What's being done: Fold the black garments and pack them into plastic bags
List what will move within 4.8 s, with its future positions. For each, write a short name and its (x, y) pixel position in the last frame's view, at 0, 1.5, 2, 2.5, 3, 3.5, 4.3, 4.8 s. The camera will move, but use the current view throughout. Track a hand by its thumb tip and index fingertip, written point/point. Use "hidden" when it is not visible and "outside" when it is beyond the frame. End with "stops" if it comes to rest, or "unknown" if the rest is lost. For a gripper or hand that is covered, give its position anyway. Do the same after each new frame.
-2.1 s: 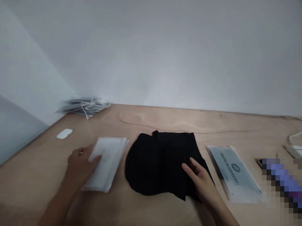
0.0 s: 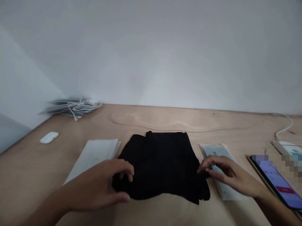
frosted ROCKBROS zip bag: (222, 168) (227, 171) (186, 207) (159, 210) (154, 206) (147, 199) (151, 201) (124, 185)
black balaclava: (163, 168) (160, 158) stops
left hand: (129, 184)/(133, 175) (158, 180)/(163, 161) (155, 192)/(158, 178) unknown
right hand: (205, 167)/(201, 166) (223, 158)/(235, 167) (187, 198)/(184, 189) (144, 182)/(142, 187) (164, 183)/(167, 191) (174, 183)/(176, 192) (152, 202)/(151, 194) (168, 165)/(164, 159)

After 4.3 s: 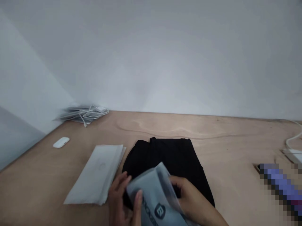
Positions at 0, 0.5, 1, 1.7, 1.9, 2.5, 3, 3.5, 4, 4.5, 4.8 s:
frosted ROCKBROS zip bag: (157, 204) (130, 189) (102, 173) (96, 165) stops
black balaclava: hidden (177, 185) (180, 180) (174, 180) (170, 179) (165, 152) (168, 175) (167, 175) (163, 146) (163, 123) (162, 125)
stack of black garments: (168, 161) (168, 161) (168, 161) (168, 161) (168, 161) (168, 161) (168, 161) (167, 176) (163, 147) (163, 124) (163, 126)
left hand: (138, 191)/(131, 178) (118, 175)/(115, 171) (100, 160)/(96, 155) (150, 178)/(148, 157) (146, 180)/(156, 164) (142, 140)/(140, 134) (134, 176)/(133, 178) (145, 207)/(157, 179) (145, 164)/(158, 155) (150, 135)/(157, 131) (145, 141)/(149, 131)
right hand: (157, 207)/(156, 199) (173, 171)/(168, 165) (180, 168)/(176, 163) (182, 167)/(179, 165) (184, 163)/(179, 162) (187, 139)/(188, 137) (208, 166)/(203, 170) (193, 194)/(184, 175) (186, 170)/(175, 157) (178, 139)/(173, 132) (181, 144)/(186, 132)

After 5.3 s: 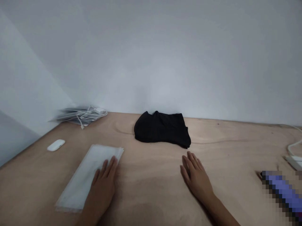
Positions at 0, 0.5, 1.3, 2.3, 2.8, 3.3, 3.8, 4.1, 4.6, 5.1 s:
black balaclava: (162, 129) (162, 129) (162, 129) (165, 189) (164, 192) (168, 192) (165, 175) (161, 174) (162, 175) (166, 177)
left hand: (106, 180)/(116, 161) (143, 154)/(145, 144) (140, 136)/(143, 135) (152, 187)/(156, 167) (139, 223)/(146, 208) (126, 200)/(134, 192) (145, 162)/(149, 155) (157, 177)/(157, 161) (137, 174)/(139, 159) (129, 176)/(130, 172)
right hand: (182, 167)/(183, 158) (185, 156)/(189, 145) (189, 145)/(184, 141) (182, 182)/(181, 161) outside/(201, 225) (215, 217)/(212, 219) (184, 164)/(183, 155) (164, 176)/(160, 162) (184, 174)/(186, 158) (143, 177)/(145, 161)

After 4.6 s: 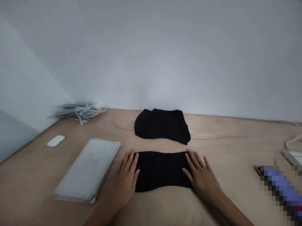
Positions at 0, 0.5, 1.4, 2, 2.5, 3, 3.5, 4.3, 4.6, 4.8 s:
frosted ROCKBROS zip bag: (89, 169) (89, 169) (89, 169) (89, 169) (89, 169) (89, 169) (89, 169) (89, 169) (90, 167) (95, 164)
black balaclava: (161, 169) (165, 171) (177, 168) (162, 182) (164, 184) (165, 173) (165, 168) (167, 175) (176, 171) (176, 170)
left hand: (136, 170)/(138, 155) (129, 171)/(130, 167) (171, 167)/(174, 171) (146, 196)/(148, 187) (143, 210)/(163, 196) (154, 167)/(155, 158) (154, 158)/(157, 154) (107, 163)/(106, 161) (105, 161)/(105, 162) (112, 158)/(113, 154)
right hand: (183, 168)/(185, 153) (142, 172)/(144, 157) (174, 169)/(169, 158) (165, 223)/(157, 201) (183, 214)/(166, 193) (176, 173)/(172, 168) (173, 160)/(175, 153) (166, 204)/(158, 178) (170, 186)/(166, 168) (169, 184)/(167, 166)

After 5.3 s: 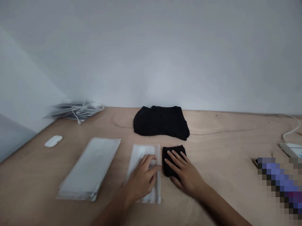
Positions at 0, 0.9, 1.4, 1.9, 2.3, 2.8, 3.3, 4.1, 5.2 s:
frosted ROCKBROS zip bag: (143, 173) (142, 173) (143, 174) (144, 176) (145, 176) (142, 173) (154, 174) (193, 169) (230, 170)
black balaclava: (174, 161) (163, 168) (163, 171) (156, 175) hidden hidden hidden hidden hidden
left hand: (153, 173)/(163, 170) (152, 169)/(162, 169) (153, 168)/(161, 169) (158, 172)/(163, 173) (157, 189)/(162, 170) (152, 194)/(162, 183) (170, 214)/(171, 210) (156, 169)/(154, 153) (147, 144)/(150, 138)
right hand: (174, 175)/(164, 160) (157, 185)/(149, 167) (164, 194)/(153, 174) (154, 182)/(149, 179) (168, 187)/(160, 179) (161, 194)/(163, 199) (174, 148)/(170, 149) (201, 158)/(201, 163) (188, 146)/(185, 137)

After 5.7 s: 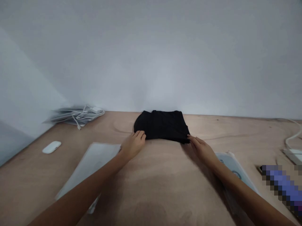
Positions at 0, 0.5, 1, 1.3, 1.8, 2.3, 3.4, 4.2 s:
black balaclava: (162, 126) (165, 160) (172, 197) (168, 181) (164, 177) (163, 177) (172, 179) (162, 188)
left hand: (142, 139)/(146, 139) (143, 184)/(147, 176) (132, 205)/(139, 203) (142, 161)/(146, 159) (164, 184)/(165, 165) (139, 170)/(140, 156) (159, 181)/(158, 175) (148, 217)/(150, 199)
right hand: (192, 143)/(186, 139) (200, 186)/(191, 180) (216, 212)/(222, 222) (197, 165)/(196, 173) (171, 180)/(167, 164) (183, 177)/(182, 160) (177, 165)/(173, 150) outside/(162, 202)

